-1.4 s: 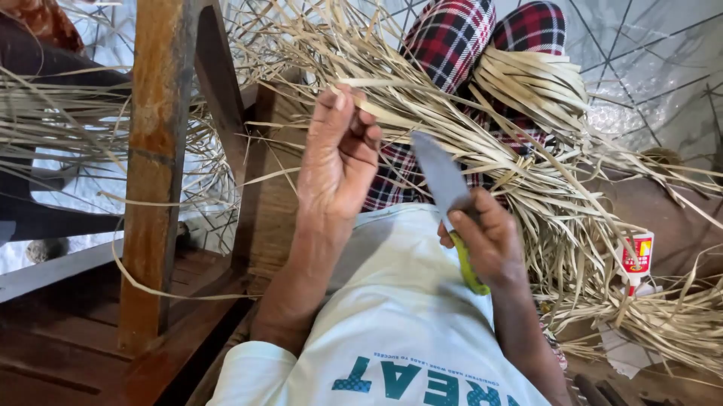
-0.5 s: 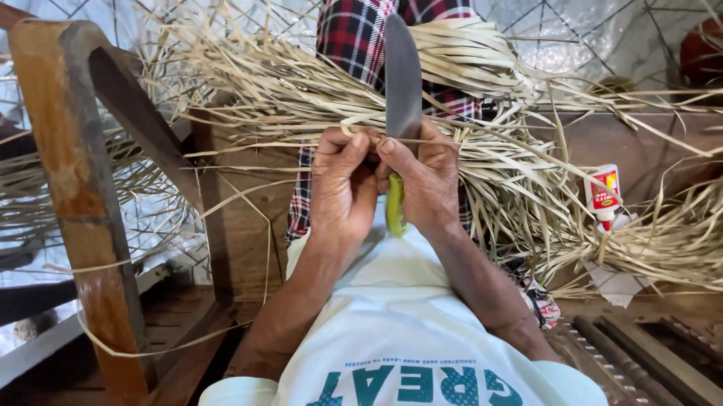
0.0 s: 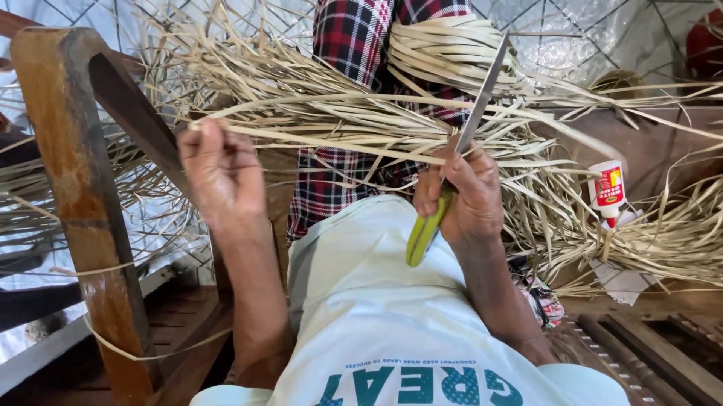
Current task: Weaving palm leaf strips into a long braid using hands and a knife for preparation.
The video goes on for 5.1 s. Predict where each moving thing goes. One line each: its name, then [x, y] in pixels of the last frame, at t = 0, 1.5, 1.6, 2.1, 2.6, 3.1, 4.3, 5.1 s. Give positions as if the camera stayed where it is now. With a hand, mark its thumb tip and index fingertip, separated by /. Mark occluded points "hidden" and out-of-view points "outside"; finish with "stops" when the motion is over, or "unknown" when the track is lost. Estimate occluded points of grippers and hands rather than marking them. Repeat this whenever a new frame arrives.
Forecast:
knife with yellow-green handle: [458, 156] [435, 171] [440, 170] [450, 172] [414, 161] [408, 165] [449, 146] [630, 165]
single dried palm leaf strip: [339, 144] [364, 195] [340, 193] [273, 184] [419, 160] [330, 176] [409, 165] [388, 94]
left hand: [206, 128]/[194, 134] [311, 209]/[309, 222] [252, 210]/[254, 220] [22, 205]/[25, 206] [388, 176]/[395, 162] [263, 184]/[270, 187] [387, 172]/[391, 177] [291, 163]/[299, 171]
right hand: [447, 161]/[444, 167] [421, 185]/[419, 191] [427, 183]/[426, 190] [441, 173]/[437, 182] [400, 169]/[406, 180] [402, 173]/[404, 186] [446, 150]/[441, 159] [518, 130]/[524, 131]

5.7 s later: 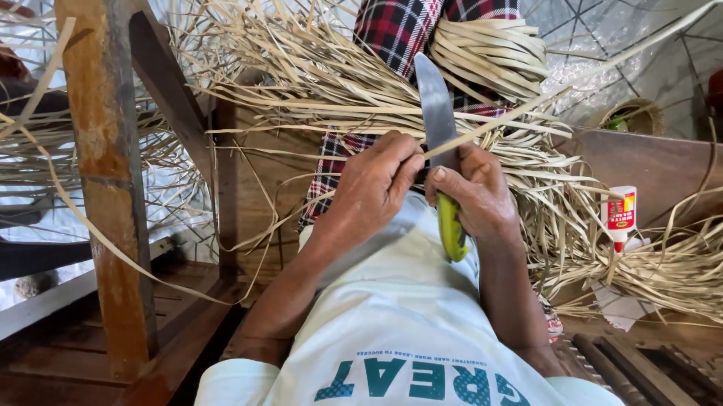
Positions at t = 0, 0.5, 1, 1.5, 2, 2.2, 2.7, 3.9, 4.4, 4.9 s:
knife with yellow-green handle: [443, 156] [446, 160] [498, 162] [466, 150] [411, 177] [448, 212] [406, 197] stops
single dried palm leaf strip: [463, 138] [455, 152] [351, 162] [476, 160] [396, 136] [403, 143] [489, 145] [449, 154] [457, 165] [457, 166]
left hand: [419, 153]/[419, 167] [412, 174]/[410, 185] [211, 152]/[215, 162] [401, 168]/[416, 143] [382, 144]/[390, 151] [392, 147]/[399, 153] [398, 151]/[403, 155] [427, 165]/[439, 161] [405, 196]/[415, 195] [388, 210]/[391, 214]
right hand: [429, 174]/[438, 171] [435, 168]/[435, 173] [490, 168]/[482, 174] [444, 166]/[452, 182] [403, 188]/[408, 181] [394, 199]/[397, 188] [609, 141]/[585, 148] [455, 149]/[450, 154] [513, 130]/[508, 134] [565, 97]/[565, 98]

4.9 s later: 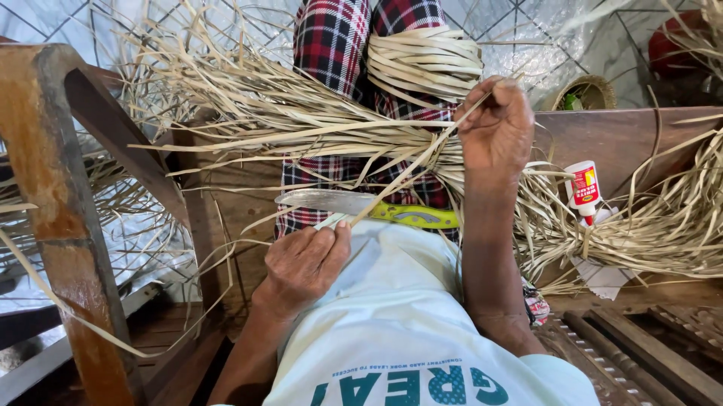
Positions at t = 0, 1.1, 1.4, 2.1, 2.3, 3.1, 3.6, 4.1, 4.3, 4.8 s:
knife with yellow-green handle: [371, 208] [371, 208] [355, 214] [364, 206] [370, 209] [355, 175] [398, 193] [437, 161] [462, 176] [386, 188]
single dried palm leaf strip: [407, 171] [334, 183] [280, 182] [277, 198] [305, 204] [341, 194] [313, 206] [235, 172] [107, 230] [303, 126]
left hand: [345, 226]/[349, 229] [287, 208]/[288, 215] [278, 184]/[283, 195] [277, 203]/[285, 223] [302, 207]/[308, 228] [323, 201]/[328, 225] [231, 233]/[232, 243] [17, 195]/[26, 224] outside [315, 175]/[319, 185]

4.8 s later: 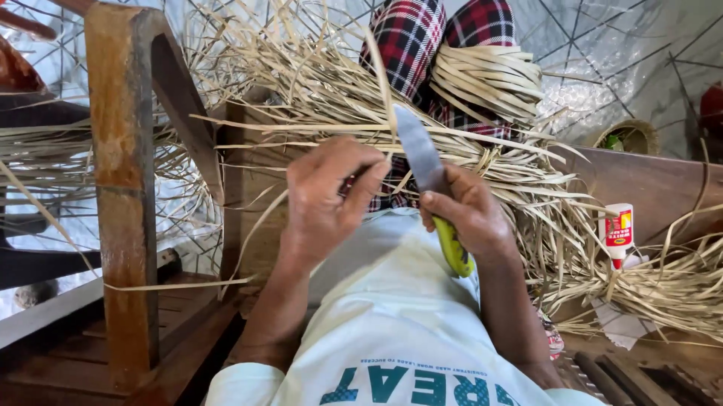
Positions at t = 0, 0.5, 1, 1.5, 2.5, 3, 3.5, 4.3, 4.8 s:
knife with yellow-green handle: [434, 189] [417, 184] [479, 158] [673, 236] [502, 155] [561, 137] [560, 140] [416, 177] [437, 167]
single dried palm leaf strip: [386, 113] [440, 193] [476, 180] [479, 163] [459, 162] [455, 153] [450, 153] [433, 171] [348, 176]
left hand: [386, 161]/[389, 170] [424, 218]/[427, 229] [422, 177]/[429, 190] [365, 160]/[365, 170] [406, 167]/[401, 164] [378, 168]/[379, 183] [369, 166]/[366, 172] [400, 193]/[398, 201] [242, 170]/[247, 175]
right hand: [424, 200]/[422, 190] [418, 195]/[411, 186] [475, 192]/[474, 167] [662, 193]/[672, 194] [495, 156]/[496, 167] [556, 145]/[565, 148] [543, 143]/[547, 143] [403, 194]/[404, 191] [423, 179]/[421, 180]

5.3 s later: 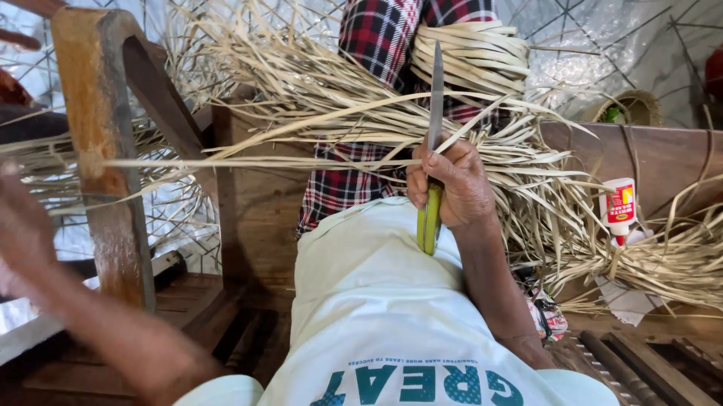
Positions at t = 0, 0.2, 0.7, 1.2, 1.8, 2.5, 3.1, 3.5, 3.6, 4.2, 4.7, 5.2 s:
knife with yellow-green handle: [434, 149] [425, 146] [408, 154] [423, 146] [415, 148] [423, 147] [395, 155] [387, 169] [398, 166] [428, 154] [405, 181] [383, 200]
single dried palm leaf strip: [305, 164] [341, 170] [384, 168] [283, 161] [411, 150] [299, 164] [399, 157] [385, 175] [369, 186] [287, 167] [51, 117] [235, 86]
left hand: [11, 171]/[28, 156] [198, 121]/[186, 102] [351, 176]/[350, 184] [114, 160]/[111, 173] [393, 164]/[401, 163] [169, 164]/[180, 163] [378, 173]/[386, 167] [354, 187]/[353, 204] [328, 191]/[329, 204] [146, 169]/[152, 179] [45, 131]/[53, 137] [229, 126]/[247, 130]
right hand: [427, 158]/[426, 168] [414, 155]/[418, 170] [401, 165]/[404, 168] [416, 154]/[417, 166] [404, 159]/[406, 155] [414, 154]/[417, 163] [381, 166]/[388, 164] [378, 180]/[382, 177] [387, 175]/[390, 175] [423, 158]/[427, 161] [397, 203]/[401, 188] [374, 217]/[374, 184]

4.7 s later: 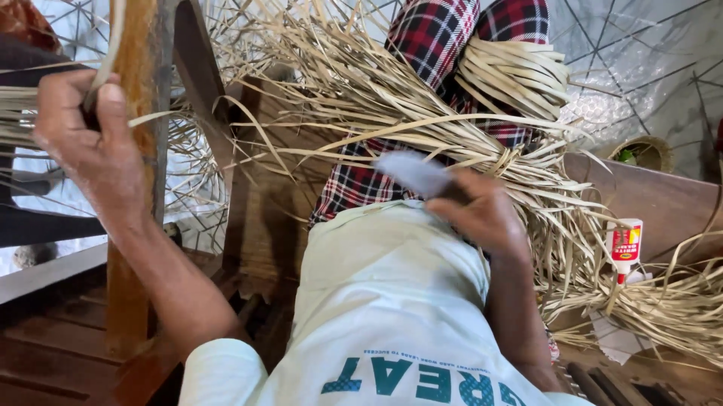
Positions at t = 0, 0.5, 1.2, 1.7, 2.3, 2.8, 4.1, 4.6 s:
knife with yellow-green handle: [441, 186] [410, 203] [406, 215] [406, 215] [406, 215] [406, 215] [406, 215] [404, 206]
single dried palm leaf strip: [111, 68] [306, 66] [489, 193] [429, 128] [505, 190] [460, 139] [465, 165] [381, 88]
left hand: [103, 80]/[109, 87] [294, 103]/[306, 111] [422, 210]/[437, 205] [273, 129]/[280, 141] [444, 176]/[460, 172] [351, 141]/[366, 153] [279, 135]/[283, 133] [341, 124]/[345, 145]
right hand: [426, 207]/[432, 193] [396, 217]/[401, 185] [581, 187]/[571, 191] [690, 178]/[654, 151] [555, 188]/[522, 182] [712, 220]/[690, 188] [715, 217]/[701, 208] [414, 219]/[411, 221]

